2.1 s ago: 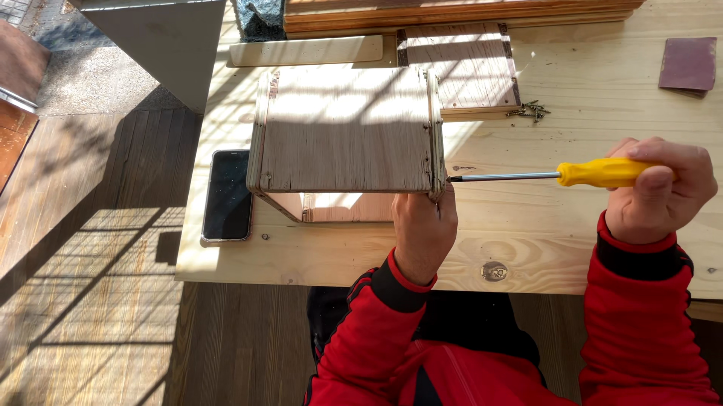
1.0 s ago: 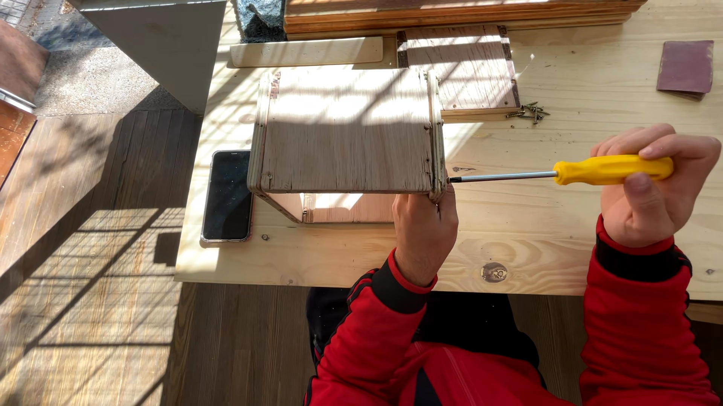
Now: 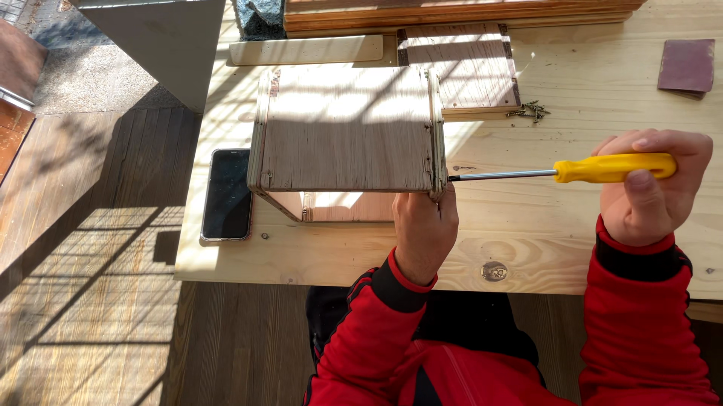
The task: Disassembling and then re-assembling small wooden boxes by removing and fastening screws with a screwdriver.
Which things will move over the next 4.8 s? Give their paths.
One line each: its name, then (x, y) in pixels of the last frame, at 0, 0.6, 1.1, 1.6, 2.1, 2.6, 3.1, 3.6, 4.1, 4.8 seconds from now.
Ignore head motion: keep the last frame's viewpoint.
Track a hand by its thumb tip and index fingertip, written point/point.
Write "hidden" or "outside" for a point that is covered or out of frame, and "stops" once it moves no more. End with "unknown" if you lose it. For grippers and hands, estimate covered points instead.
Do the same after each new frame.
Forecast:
yellow-handled screwdriver: (568, 171) (567, 173) (565, 171) (566, 177) (558, 173) (559, 179) (554, 175) (564, 182) (561, 177) (530, 130)
right hand: (638, 171)/(651, 144) (660, 166)/(629, 154) (650, 163)/(625, 152) (618, 190)/(632, 160) (616, 170)/(607, 162) (579, 191)/(606, 164) (586, 171)/(589, 166) (584, 210)/(626, 172) (595, 189)/(610, 165) (561, 132)/(564, 122)

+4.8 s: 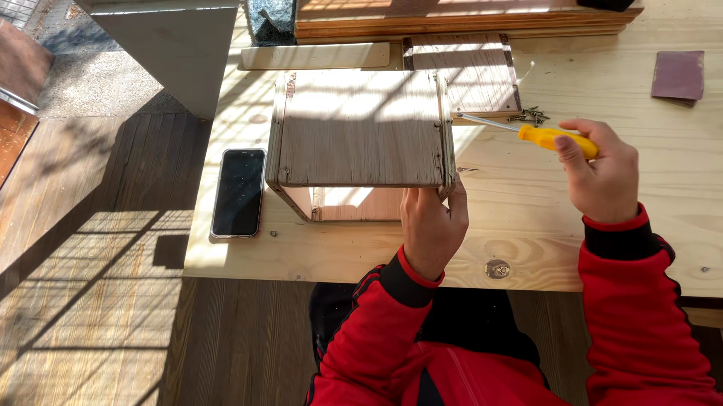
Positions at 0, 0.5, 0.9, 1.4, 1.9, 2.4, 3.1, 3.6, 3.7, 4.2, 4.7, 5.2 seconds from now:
yellow-handled screwdriver: (531, 133) (515, 150) (516, 153) (513, 158) (512, 157) (510, 156) (515, 155) (538, 157) (541, 145) stops
open plywood box: (361, 141) (363, 139) (359, 140) (368, 168) (380, 170) (384, 152) (407, 168) (426, 167) stops
plywood lid panel: (465, 73) (465, 73) (465, 73) (465, 73) (465, 73) (465, 73) (465, 73) (465, 73) (465, 73) (458, 60) (466, 49) (481, 41)
left hand: (455, 182)/(445, 172) (417, 214)/(410, 204) (308, 182)/(251, 154) (298, 185)/(281, 190) (303, 158)/(283, 153) (299, 134)/(292, 137) (323, 148)/(313, 160) (333, 106)/(336, 111) (349, 99)/(355, 103) (361, 81)/(377, 82) (357, 68)/(384, 61) (345, 52)/(391, 46)
right hand: (561, 135)/(563, 126) (525, 165)/(527, 141) (524, 168)/(523, 144) (524, 171)/(522, 147) (522, 170)/(521, 146) (522, 170)/(520, 146) (521, 168)/(523, 146) (503, 150)/(518, 138) (501, 131)/(517, 120) (486, 111)/(498, 85) (503, 83)/(518, 58) (520, 74)/(539, 56)

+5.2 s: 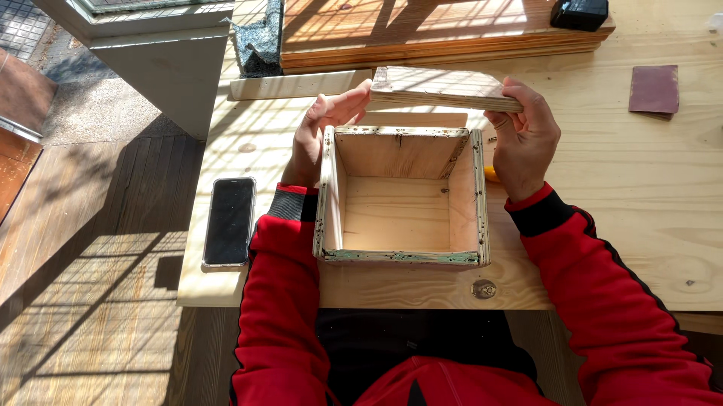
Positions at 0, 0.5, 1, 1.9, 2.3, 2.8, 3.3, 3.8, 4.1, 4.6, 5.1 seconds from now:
open plywood box: (402, 196) (402, 196) (402, 196) (402, 196) (400, 256) (402, 257) (401, 260) (401, 243) (402, 214) (408, 205) (412, 205)
plywood lid panel: (442, 88) (420, 115) (398, 185) (398, 191) (397, 192) (397, 190) (398, 191) (399, 173) (395, 141) (395, 134) (398, 132)
left hand: (321, 95)/(366, 86) (316, 194)/(324, 152) (335, 262)/(313, 230) (329, 258)/(313, 245) (328, 258)/(311, 244) (325, 256)/(311, 235) (324, 255)/(312, 233) (335, 245)/(311, 223) (348, 222)/(322, 202) (340, 216)/(329, 196) (339, 215)/(331, 197)
right hand: (489, 107)/(505, 91) (501, 190)/(511, 164) (474, 256)/(474, 230) (466, 265)/(480, 244) (465, 265)/(497, 236) (476, 269)/(491, 231) (473, 270)/(492, 228) (472, 242)/(500, 183) (469, 192)/(492, 132) (533, 140)/(521, 135) (523, 144)/(523, 142)

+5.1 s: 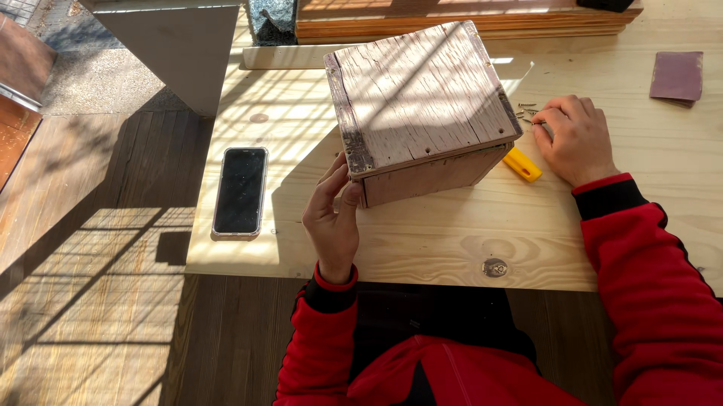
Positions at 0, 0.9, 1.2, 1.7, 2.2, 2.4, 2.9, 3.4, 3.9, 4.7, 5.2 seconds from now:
open plywood box: (429, 176) (425, 176) (427, 176) (424, 177) (420, 180) (412, 181) (402, 181) stops
small metal screw: hidden (518, 113) (516, 119) (516, 116) (470, 136) (410, 136) (406, 154) (416, 157) (420, 154) stops
left hand: (355, 183)/(348, 165) (363, 191)/(327, 118) (375, 177)/(327, 119) (368, 181)/(326, 117) (290, 75)/(318, 48) (301, 57)/(332, 53) (309, 66)/(331, 67) (312, 65)/(338, 70) (314, 65)/(338, 67) (319, 69)/(334, 51) (317, 68)/(333, 50)
right hand: (540, 125)/(540, 122) (528, 115)/(524, 110) (527, 121)/(524, 116) (527, 120)/(523, 115) (476, 128)/(472, 125) (418, 132)/(408, 131) (411, 155)/(409, 152) (419, 160)/(421, 158) (430, 160)/(427, 158) stops

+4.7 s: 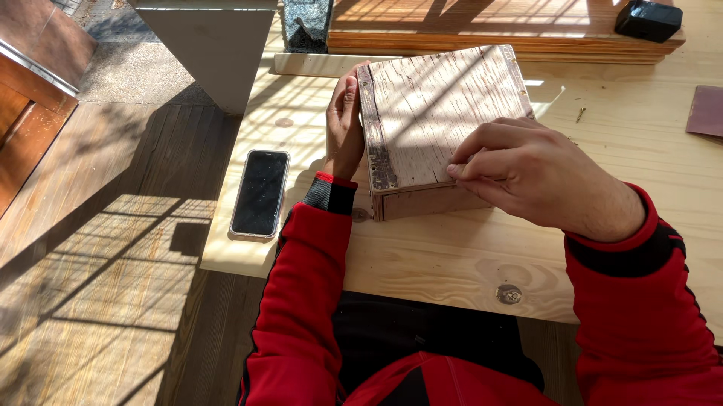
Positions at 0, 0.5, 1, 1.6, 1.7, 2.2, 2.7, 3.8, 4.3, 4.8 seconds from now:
yellow-handled screwdriver: (540, 189) (540, 189) (540, 189) (540, 189) (540, 189) (543, 188) (690, 110) (515, 71) (525, 70) (521, 77)
open plywood box: (429, 197) (430, 198) (461, 197) (477, 193) (479, 192) (480, 192) (480, 195) (471, 192) (482, 190) (483, 192)
left hand: (352, 80)/(368, 63) (351, 80)/(367, 63) (448, 173)/(433, 158) (469, 182)/(445, 175) stops
right hand: (460, 181)/(457, 180) (459, 181)/(456, 179) (484, 161)/(456, 181) (521, 141)/(483, 118) (545, 135)/(522, 98) (540, 212)/(559, 191) outside (556, 23)/outside (586, 10)/outside outside

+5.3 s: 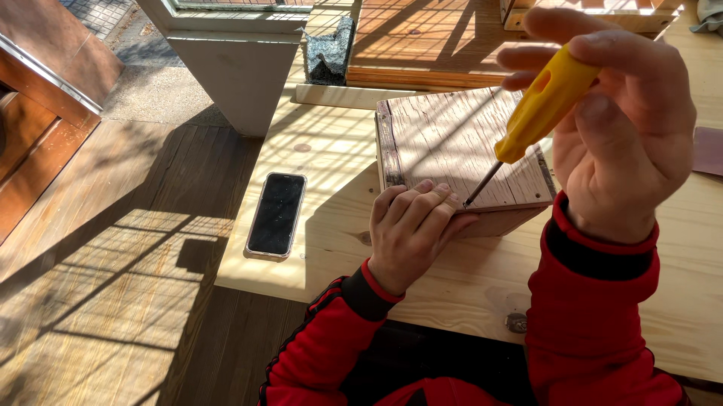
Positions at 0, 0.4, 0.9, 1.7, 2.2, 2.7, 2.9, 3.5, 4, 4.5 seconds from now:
yellow-handled screwdriver: (520, 135) (519, 137) (519, 135) (524, 135) (534, 135) (526, 156) (530, 134) (529, 139) (532, 138) (539, 133)
right hand: (594, 89)/(584, 51) (508, 120)/(577, 43) (527, 102)/(572, 38) (581, 103)/(574, 39) (512, 167)/(583, 58) (525, 120)/(568, 90) (576, 100)/(570, 38) (518, 118)/(582, 45) (539, 129)/(586, 52) (518, 90)/(574, 54)

